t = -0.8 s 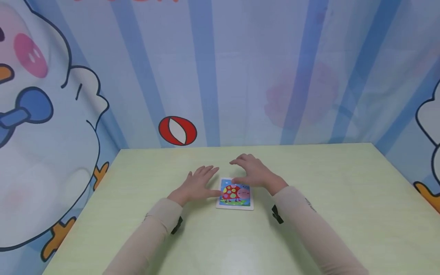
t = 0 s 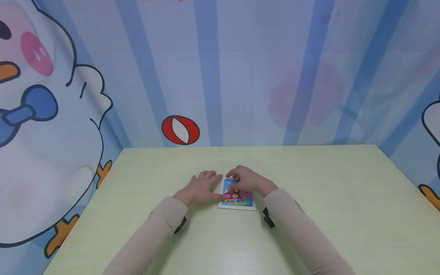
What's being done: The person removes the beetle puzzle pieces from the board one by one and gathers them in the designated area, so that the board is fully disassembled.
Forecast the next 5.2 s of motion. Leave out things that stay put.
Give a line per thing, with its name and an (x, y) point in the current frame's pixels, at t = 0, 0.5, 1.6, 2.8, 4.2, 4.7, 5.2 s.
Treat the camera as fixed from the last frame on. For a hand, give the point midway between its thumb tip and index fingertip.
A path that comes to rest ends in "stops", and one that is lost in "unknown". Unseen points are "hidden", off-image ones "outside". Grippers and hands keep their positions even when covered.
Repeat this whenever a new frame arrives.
blue corner puzzle piece with red and yellow patch: (228, 184) (230, 184) (229, 184) (230, 182) (270, 175) (272, 177) (272, 178)
right hand: (226, 180) (225, 181) (225, 181) (228, 177) (266, 167) (269, 170) (268, 172)

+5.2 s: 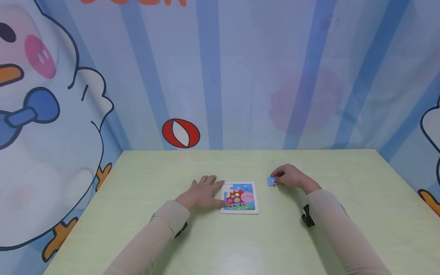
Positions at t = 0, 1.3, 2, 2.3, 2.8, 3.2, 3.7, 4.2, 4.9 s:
right hand: (268, 175) (258, 170) (238, 176) (233, 180) stops

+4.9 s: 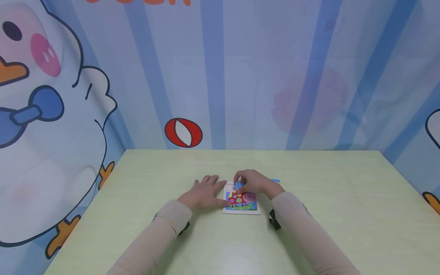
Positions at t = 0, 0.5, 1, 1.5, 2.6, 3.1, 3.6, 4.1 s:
blue edge puzzle piece with red tips: (239, 186) (239, 186) (241, 184) (259, 178) (292, 181) stops
right hand: (234, 184) (234, 184) (236, 180) (254, 173) (284, 176) stops

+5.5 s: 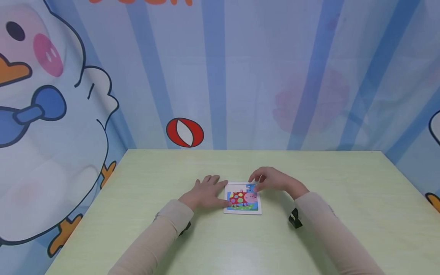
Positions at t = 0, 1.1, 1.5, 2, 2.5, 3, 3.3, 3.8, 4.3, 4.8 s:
blue corner puzzle piece with beetle antennae: (251, 188) (252, 190) (252, 189) (252, 187) (252, 186) (252, 186) (252, 185) (269, 181) (292, 178) (310, 178)
right hand: (248, 183) (245, 189) (245, 189) (245, 187) (246, 184) (247, 180) (248, 180) (263, 174) (284, 172) (299, 172)

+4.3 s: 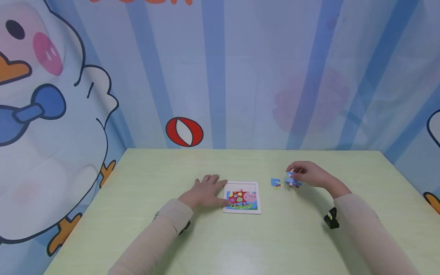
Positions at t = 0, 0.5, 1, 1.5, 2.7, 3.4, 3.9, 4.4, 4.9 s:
blue corner puzzle piece with beetle antennae: (291, 177) (309, 178) (312, 182) stops
right hand: (283, 171) (298, 172) (303, 175) (301, 177) (289, 170) (266, 169) (249, 175) (237, 180) (230, 184)

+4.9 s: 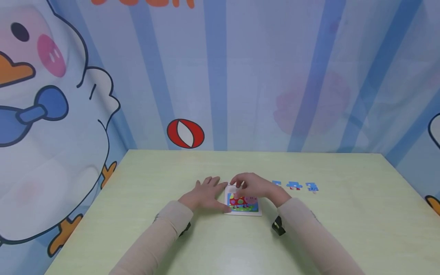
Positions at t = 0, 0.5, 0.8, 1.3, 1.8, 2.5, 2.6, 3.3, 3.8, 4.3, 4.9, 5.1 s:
puzzle piece with red spotted shell and blue edge: (232, 196) (232, 196) (232, 196) (233, 196) (233, 196) (232, 195) (232, 196) (243, 193) (265, 197) (276, 202) stops
right hand: (231, 186) (230, 190) (229, 192) (230, 193) (230, 193) (230, 189) (230, 188) (240, 185) (260, 188) (271, 192) (272, 195) (272, 195)

